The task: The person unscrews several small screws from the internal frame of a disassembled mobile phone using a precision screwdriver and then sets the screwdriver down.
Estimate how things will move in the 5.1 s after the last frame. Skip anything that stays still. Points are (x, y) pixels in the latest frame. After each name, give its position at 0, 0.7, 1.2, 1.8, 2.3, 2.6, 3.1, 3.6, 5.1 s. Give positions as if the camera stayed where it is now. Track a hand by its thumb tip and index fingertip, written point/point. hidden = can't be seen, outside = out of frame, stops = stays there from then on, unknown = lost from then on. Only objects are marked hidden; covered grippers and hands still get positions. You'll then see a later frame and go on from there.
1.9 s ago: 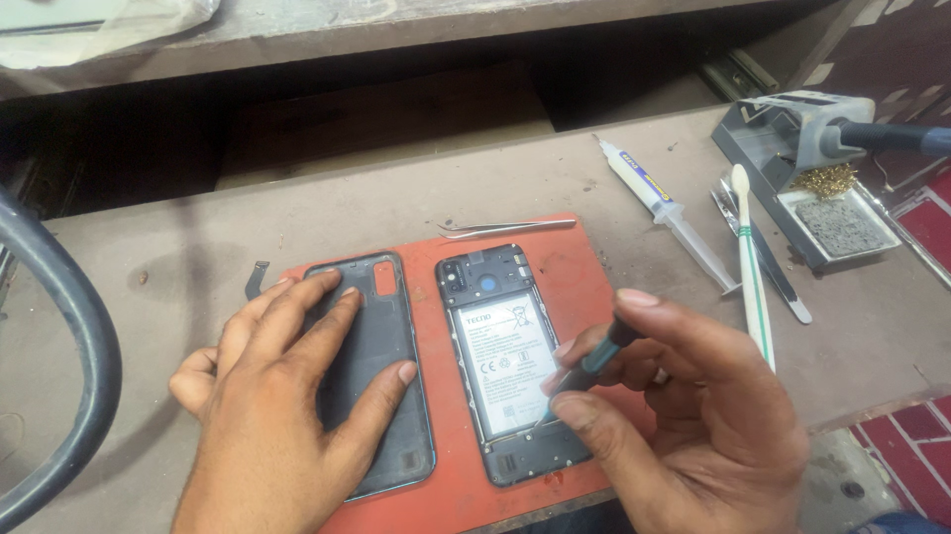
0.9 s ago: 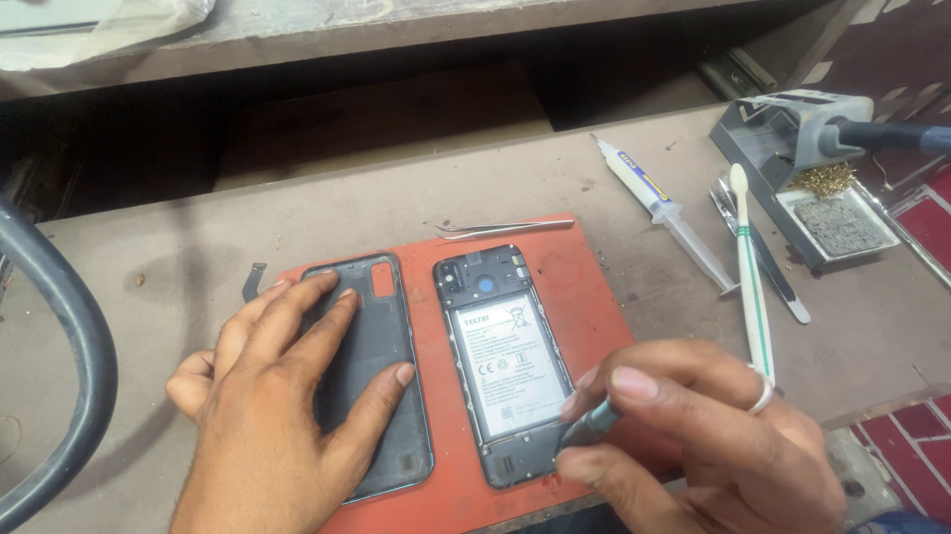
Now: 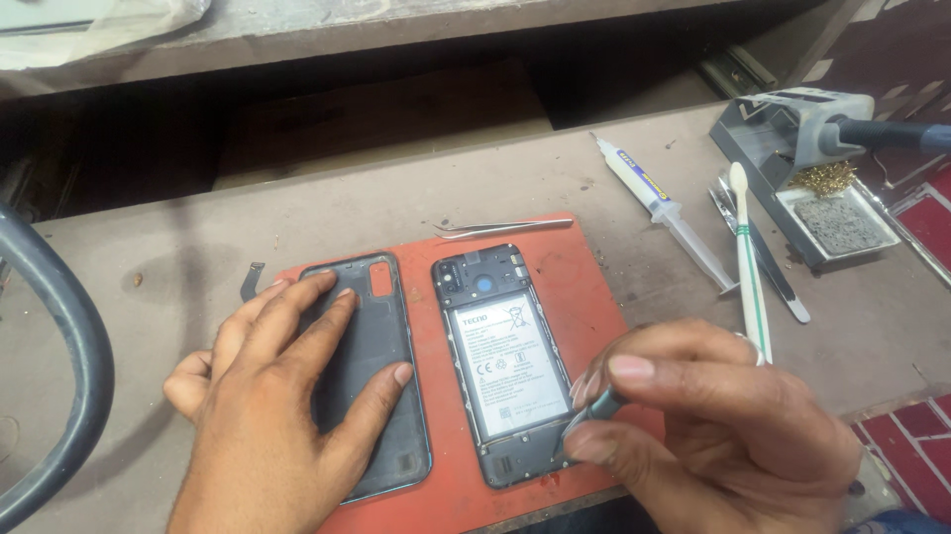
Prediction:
black and teal precision screwdriver: (597, 409) (599, 402) (598, 377) (596, 397) (598, 405) (585, 430) (600, 400) (603, 431) (592, 413)
right hand: (593, 436)/(626, 370) (603, 411)/(627, 356) (592, 391)/(620, 315) (599, 377)/(632, 318) (581, 406)/(611, 353) (615, 403)/(612, 372) (586, 430)/(628, 345) (594, 454)/(639, 384) (612, 419)/(621, 369)

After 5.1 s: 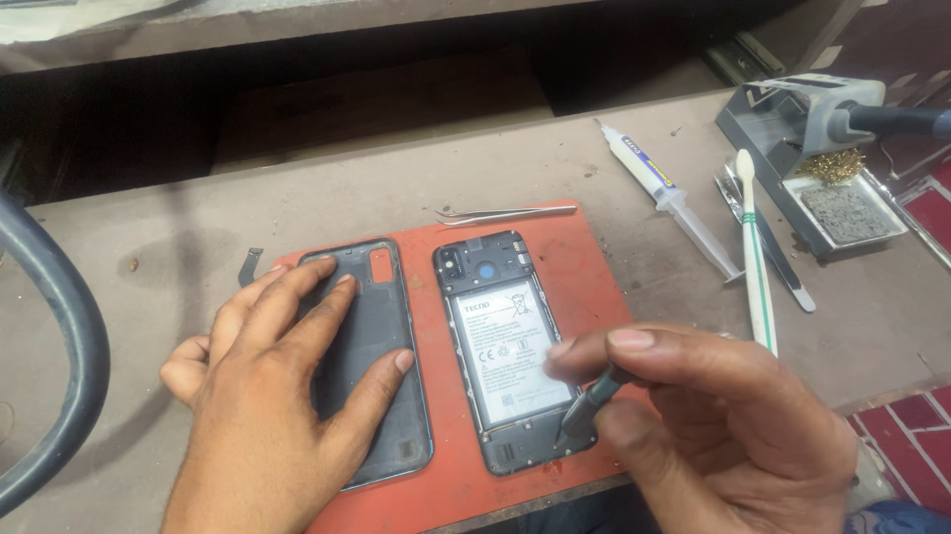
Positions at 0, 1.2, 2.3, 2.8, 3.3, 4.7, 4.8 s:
black and teal precision screwdriver: (593, 399) (598, 399) (592, 382) (582, 395) (575, 401) (555, 419) (562, 405)
right hand: (613, 405)/(623, 354) (581, 420)/(627, 345) (600, 410)/(622, 319) (569, 415)/(629, 319) (566, 426)/(617, 338) (541, 473)/(576, 363) (563, 437)/(588, 358)

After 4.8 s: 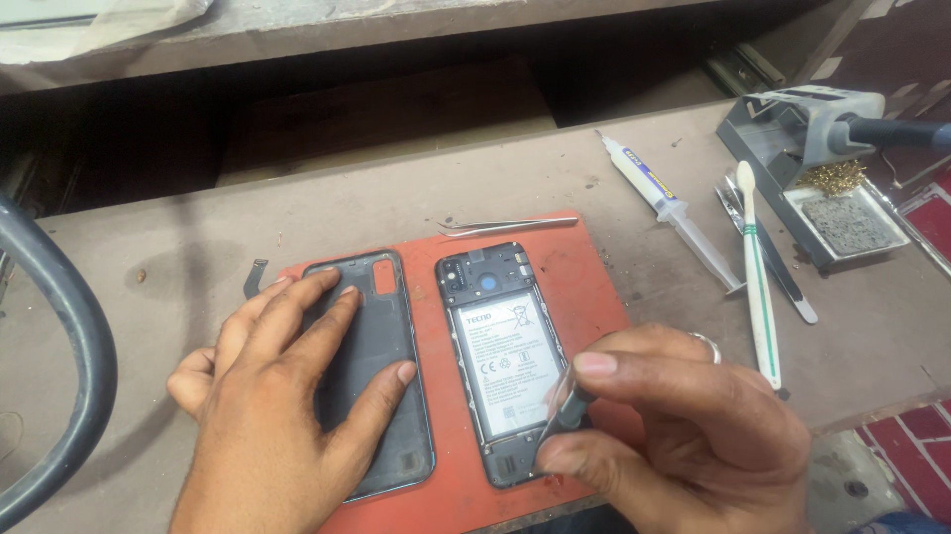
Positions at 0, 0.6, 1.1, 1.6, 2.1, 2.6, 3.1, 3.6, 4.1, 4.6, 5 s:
black and teal precision screwdriver: (568, 415) (577, 406) (571, 434) (575, 425) (562, 429) (561, 428) (567, 418) (563, 423) (572, 420) (565, 444) (589, 437)
right hand: (569, 447)/(593, 368) (567, 439)/(603, 365) (568, 461)/(600, 393) (554, 454)/(594, 383) (553, 473)/(585, 375) (552, 476)/(584, 383) (557, 456)/(594, 371) (575, 453)/(595, 376) (591, 416)/(603, 358) (578, 458)/(585, 394) (610, 441)/(640, 359)

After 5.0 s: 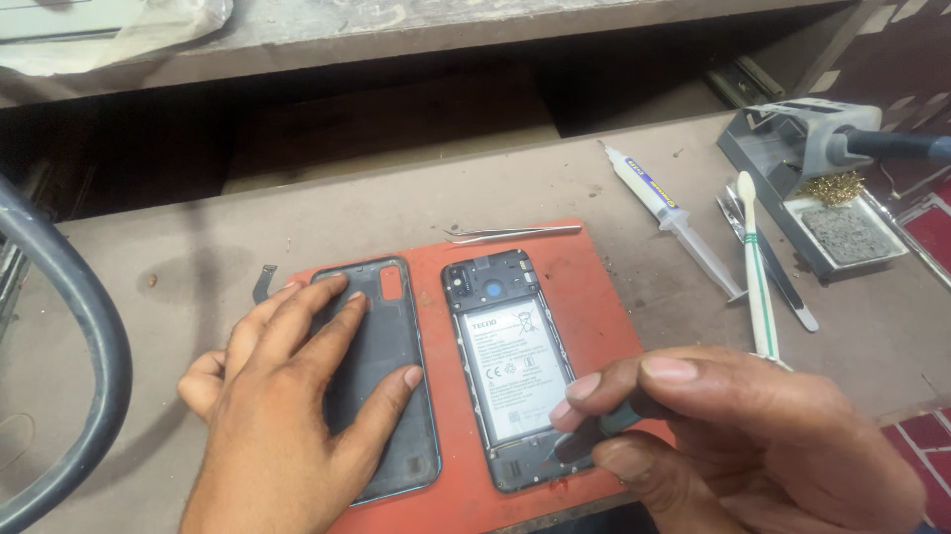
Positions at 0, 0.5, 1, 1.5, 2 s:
black and teal precision screwdriver: (596, 430) (587, 425) (586, 428) (575, 447) (581, 415)
right hand: (617, 435)/(648, 352) (590, 435)/(621, 362) (596, 441)/(626, 370) (581, 476)/(612, 405) (561, 444)/(607, 362)

